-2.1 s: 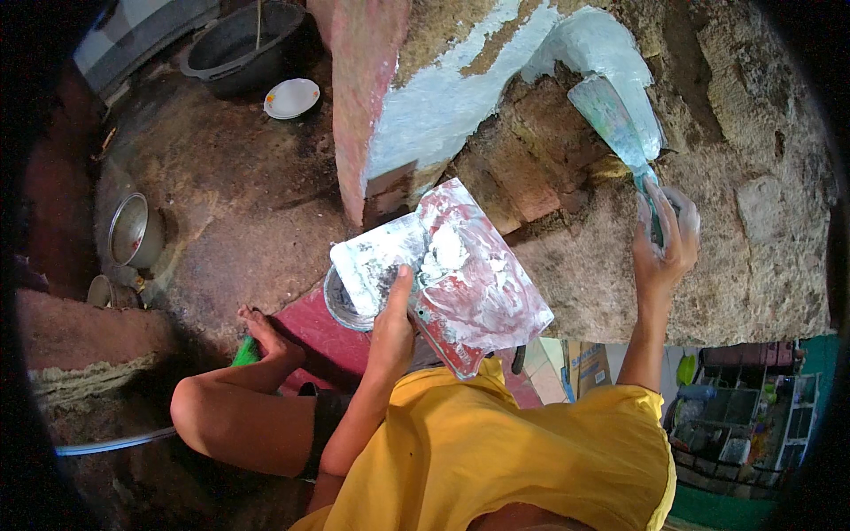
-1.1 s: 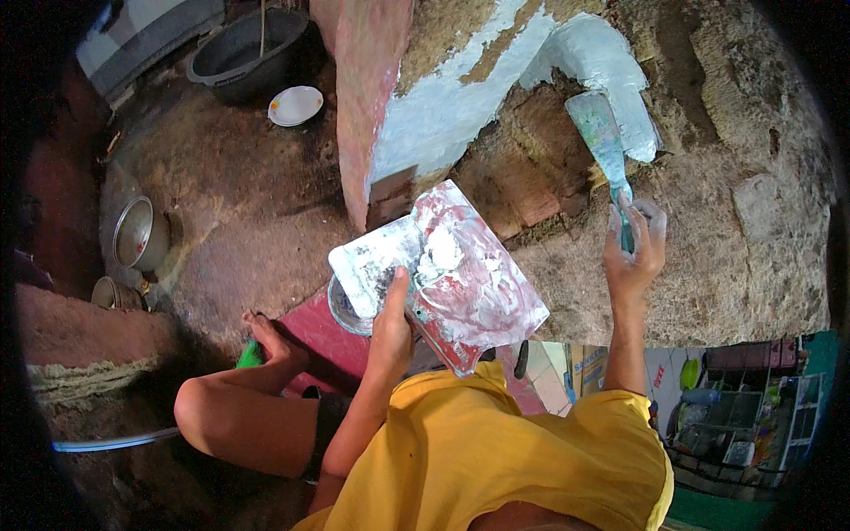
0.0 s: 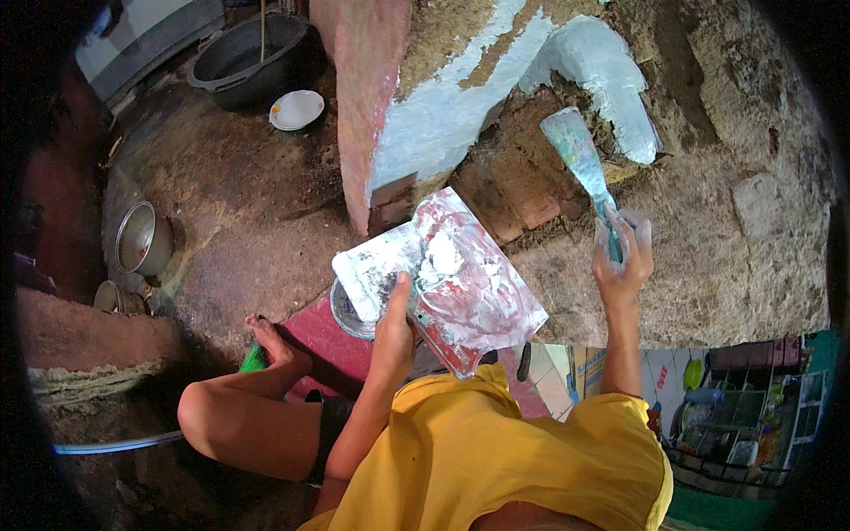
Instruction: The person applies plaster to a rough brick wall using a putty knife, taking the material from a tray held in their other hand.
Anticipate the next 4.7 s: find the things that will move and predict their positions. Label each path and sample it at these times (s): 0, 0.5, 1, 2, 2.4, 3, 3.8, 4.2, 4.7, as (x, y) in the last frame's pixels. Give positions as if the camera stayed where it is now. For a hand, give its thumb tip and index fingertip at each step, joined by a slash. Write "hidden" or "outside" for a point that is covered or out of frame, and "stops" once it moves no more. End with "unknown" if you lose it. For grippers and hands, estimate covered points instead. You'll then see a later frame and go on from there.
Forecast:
teal-handled putty knife: (591, 178) (607, 163) (609, 160) (619, 167) (640, 169) (616, 167) (632, 157) (651, 180) (645, 172)
right hand: (609, 227)/(615, 209) (617, 214)/(624, 194) (618, 213)/(625, 195) (632, 218)/(638, 198) (654, 232)/(661, 210) (622, 225)/(629, 207) (641, 217)/(648, 194) (659, 237)/(665, 216) (656, 225)/(665, 204)

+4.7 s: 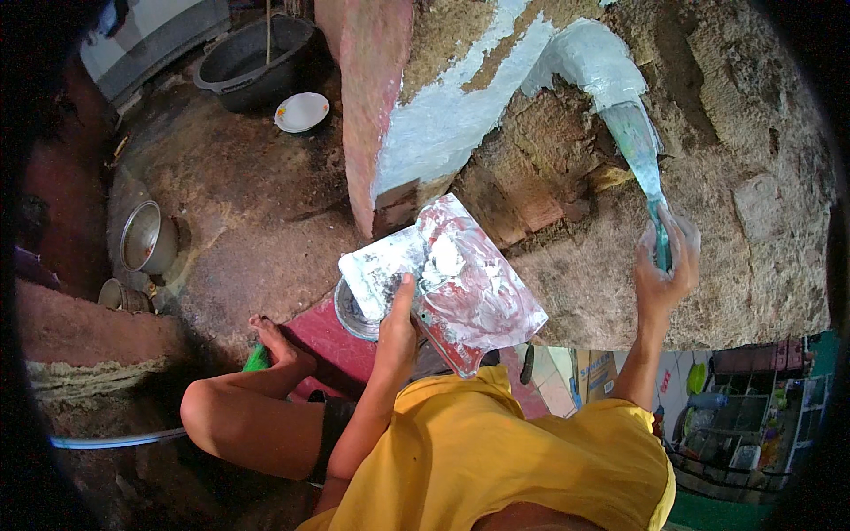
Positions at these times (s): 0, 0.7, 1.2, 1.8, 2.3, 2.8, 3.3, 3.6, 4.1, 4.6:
teal-handled putty knife: (647, 175) (649, 179) (651, 180) (644, 169) (637, 164) (634, 159) (627, 154) (633, 168) (637, 170) (641, 164)
right hand: (658, 228)/(666, 207) (656, 235)/(665, 213) (657, 232)/(666, 211) (657, 220)/(662, 200) (652, 216)/(657, 194) (645, 212)/(652, 190) (637, 215)/(647, 187) (645, 224)/(651, 201) (649, 219)/(658, 199) (653, 214)/(661, 196)

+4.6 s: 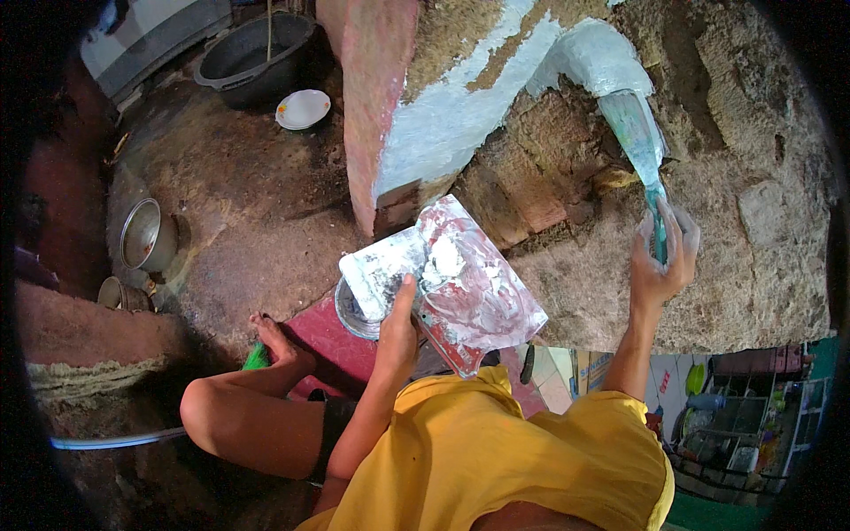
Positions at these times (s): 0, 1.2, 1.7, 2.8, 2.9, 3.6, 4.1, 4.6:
teal-handled putty knife: (645, 165) (637, 180) (638, 170) (591, 183) (595, 183) (610, 174) (648, 175) (643, 163)
right hand: (657, 215)/(665, 197) (649, 235)/(656, 216) (643, 225)/(652, 206) (610, 235)/(613, 216) (612, 236)/(616, 218) (621, 231)/(628, 214) (659, 231)/(667, 212) (663, 224)/(668, 201)

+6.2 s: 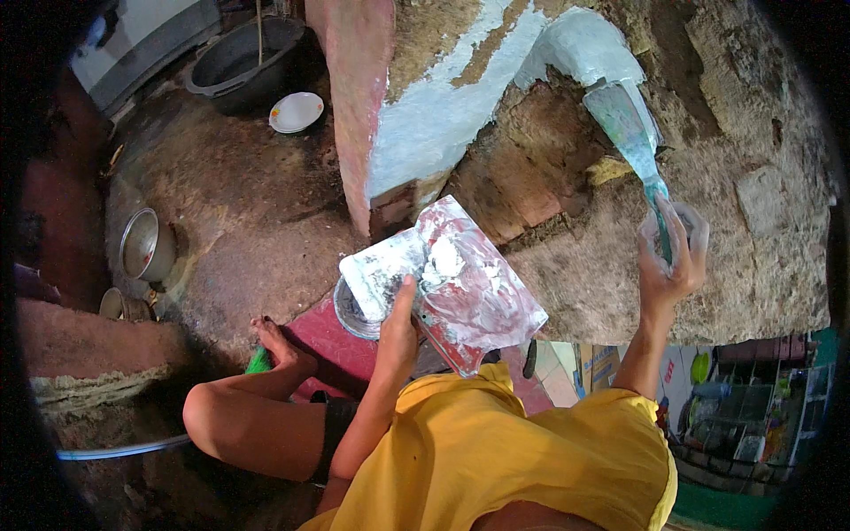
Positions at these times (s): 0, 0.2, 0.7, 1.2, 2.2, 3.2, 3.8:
teal-handled putty knife: (641, 161) (638, 164) (646, 158) (647, 159) (667, 168) (653, 162) (653, 165)
right hand: (659, 223)/(664, 198) (657, 224)/(661, 200) (658, 218)/(666, 193) (665, 216)/(670, 194) (677, 222)/(685, 203) (669, 216)/(674, 197) (672, 223)/(676, 204)

